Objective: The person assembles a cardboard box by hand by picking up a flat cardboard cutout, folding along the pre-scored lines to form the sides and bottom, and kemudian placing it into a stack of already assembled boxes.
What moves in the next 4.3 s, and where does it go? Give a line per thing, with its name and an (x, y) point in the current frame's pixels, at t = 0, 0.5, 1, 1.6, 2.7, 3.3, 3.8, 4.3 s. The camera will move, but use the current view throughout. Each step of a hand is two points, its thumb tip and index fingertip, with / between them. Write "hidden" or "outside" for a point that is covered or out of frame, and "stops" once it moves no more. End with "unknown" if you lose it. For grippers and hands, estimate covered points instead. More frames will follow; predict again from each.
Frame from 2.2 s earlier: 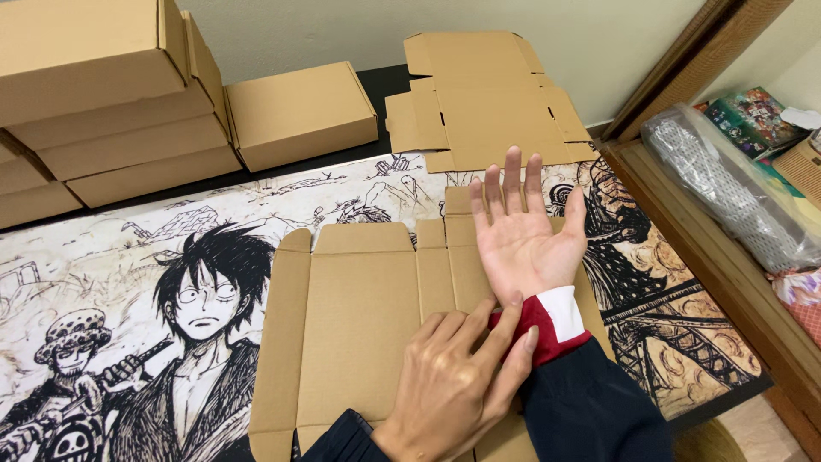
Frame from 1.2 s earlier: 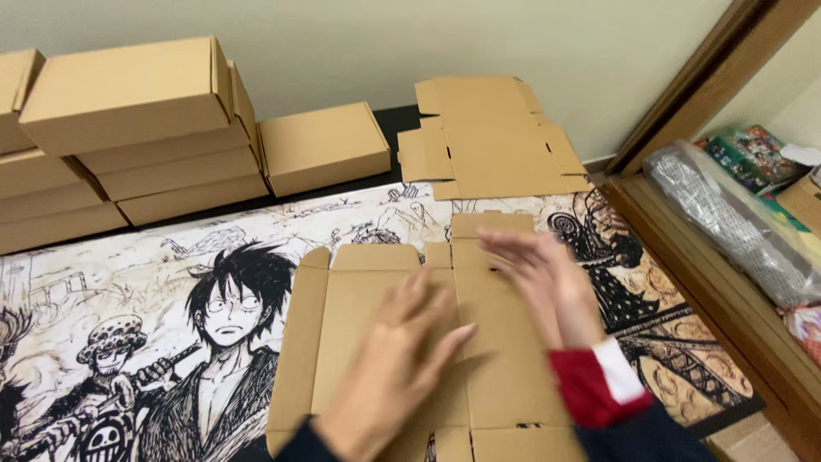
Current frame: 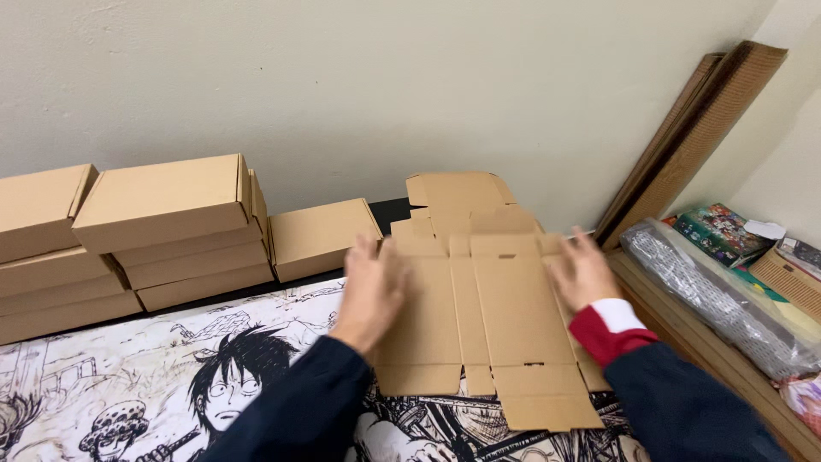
flat cardboard box cutout: (472, 312) (470, 313) (466, 310) (469, 315) (488, 272) (464, 319) (456, 320) (449, 324)
left hand: (405, 276)/(394, 240) (448, 298)/(422, 264) (446, 296)/(421, 263) (409, 294)/(400, 274) (341, 298)/(342, 304) (353, 293)/(362, 303) (346, 290)/(354, 302) (335, 296)/(344, 296)
right hand: (548, 264)/(557, 241) (511, 276)/(532, 259) (485, 258)/(501, 241) (486, 310)/(481, 285) (675, 316)/(643, 314) (707, 133)/(726, 111) (593, 81)/(586, 58) (585, 379)/(592, 358)

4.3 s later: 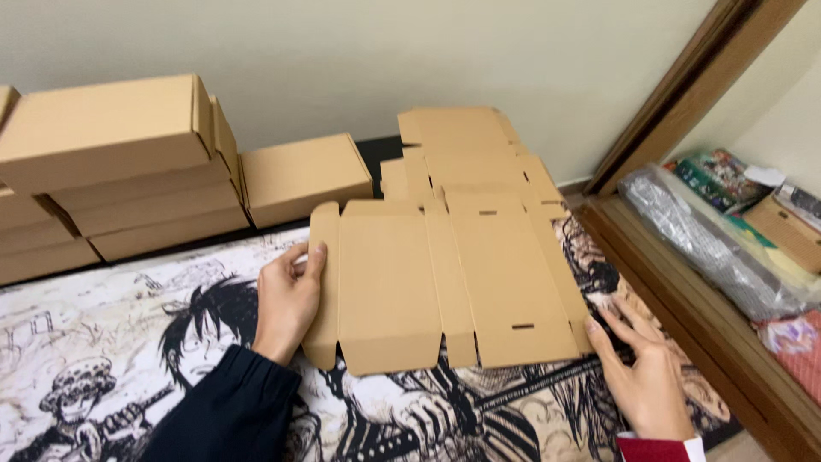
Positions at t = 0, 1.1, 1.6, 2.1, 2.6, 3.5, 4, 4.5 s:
left hand: (321, 247)/(332, 246) (336, 256)/(335, 233) (444, 329)/(450, 300) (465, 372)/(481, 324) (465, 371)/(484, 329) stops
right hand: (591, 331)/(598, 309) (569, 357)/(576, 331) (564, 344)/(569, 311) (568, 343)/(581, 321) (571, 344)/(581, 321) (579, 360)/(554, 335) (587, 355)/(549, 339) (551, 358)/(518, 343)

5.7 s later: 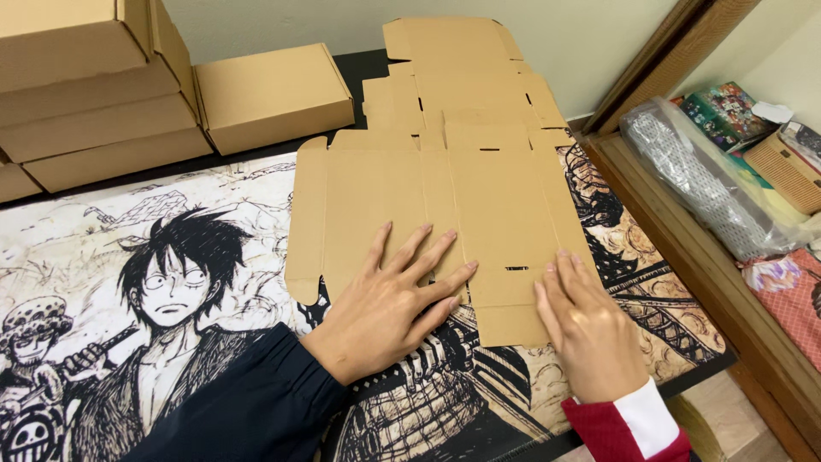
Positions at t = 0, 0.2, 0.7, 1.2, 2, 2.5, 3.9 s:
flat cardboard box cutout: (441, 216) (441, 216) (442, 215) (470, 215) (462, 212) (472, 219) (468, 227)
left hand: (456, 307)/(476, 266) (456, 308)/(478, 266) (455, 309)/(458, 266) (397, 312)/(416, 263) (339, 287)/(392, 239) (349, 240)/(377, 188) (409, 199)/(387, 159)
right hand: (537, 302)/(543, 269) (531, 309)/(515, 276) (493, 310)/(481, 270) (499, 320)/(488, 273) (428, 329)/(440, 269) (419, 329)/(436, 271) (436, 301)/(429, 175)

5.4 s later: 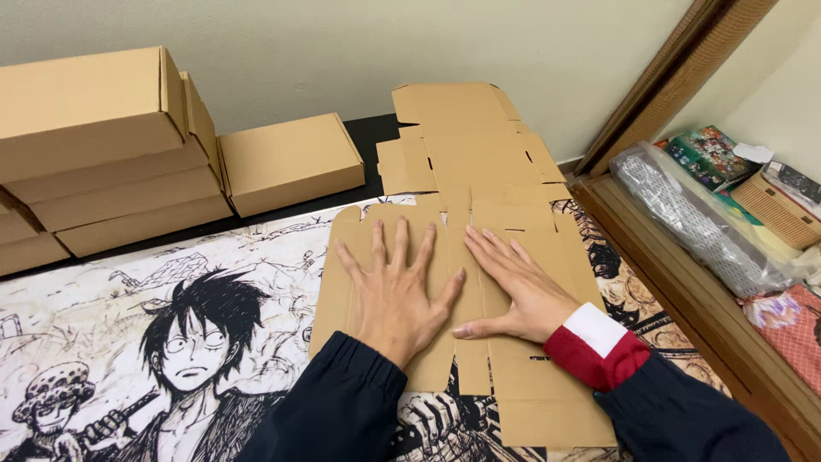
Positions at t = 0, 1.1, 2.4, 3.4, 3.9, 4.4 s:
flat cardboard box cutout: (468, 289) (454, 301) (457, 288) (452, 297) stops
left hand: (457, 278)/(432, 228) (449, 284)/(417, 237) stops
right hand: (458, 338)/(462, 240) (470, 388)/(448, 249) (455, 233)/(454, 205) (489, 242)/(505, 206) (510, 254)/(523, 215) (535, 258)/(544, 236)

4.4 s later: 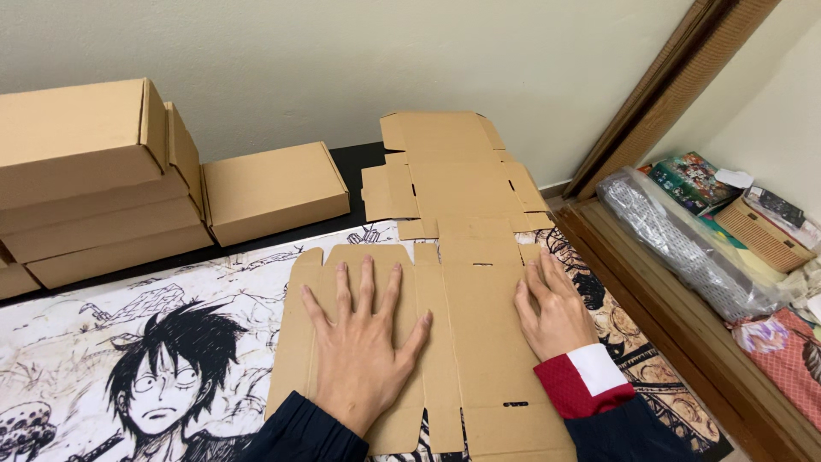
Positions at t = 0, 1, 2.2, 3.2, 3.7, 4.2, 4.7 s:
flat cardboard box cutout: (436, 331) (436, 329) (438, 331) (439, 332) (447, 346) (615, 163) (435, 175)
left hand: (429, 319)/(397, 266) (430, 317)/(399, 265) (430, 318)/(393, 266) (429, 319)/(395, 268) (414, 303)/(393, 268) (314, 250)/(362, 229) (397, 306)/(380, 249)
right hand: (522, 287)/(530, 264) (450, 281)/(462, 259) (517, 309)/(522, 266) (593, 371)/(574, 333) (639, 381)/(577, 359) (763, 185)/(772, 194) (522, 254)/(516, 251)

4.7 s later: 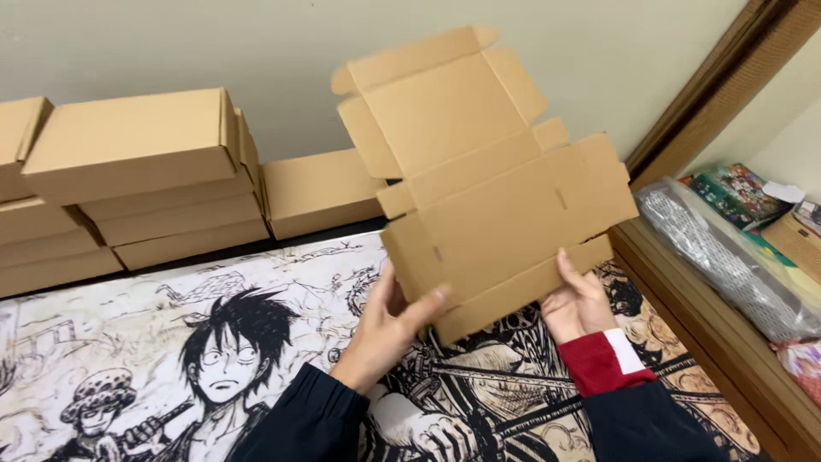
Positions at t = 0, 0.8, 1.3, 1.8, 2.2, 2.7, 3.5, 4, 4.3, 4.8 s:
flat cardboard box cutout: (477, 177) (491, 159) (490, 153) (475, 191) (449, 233) (438, 220) (433, 201) (382, 286) (376, 286) (401, 238)
left hand: (442, 296)/(424, 244) (450, 300)/(432, 254) (464, 287)/(439, 275) (362, 279)/(394, 231) (408, 261)/(394, 243) (351, 236)/(354, 238) (304, 222)/(293, 198) (248, 224)/(237, 214) (234, 231)/(225, 228) (171, 179)/(211, 167)
right hand: (558, 256)/(552, 254) (575, 250)/(570, 245) (562, 248)/(556, 243) (571, 256)/(575, 256) (556, 245)/(555, 252) (531, 262)/(532, 266) (534, 269)/(532, 248) (523, 285)/(531, 230) (539, 288)/(527, 259) (548, 299)/(542, 235)

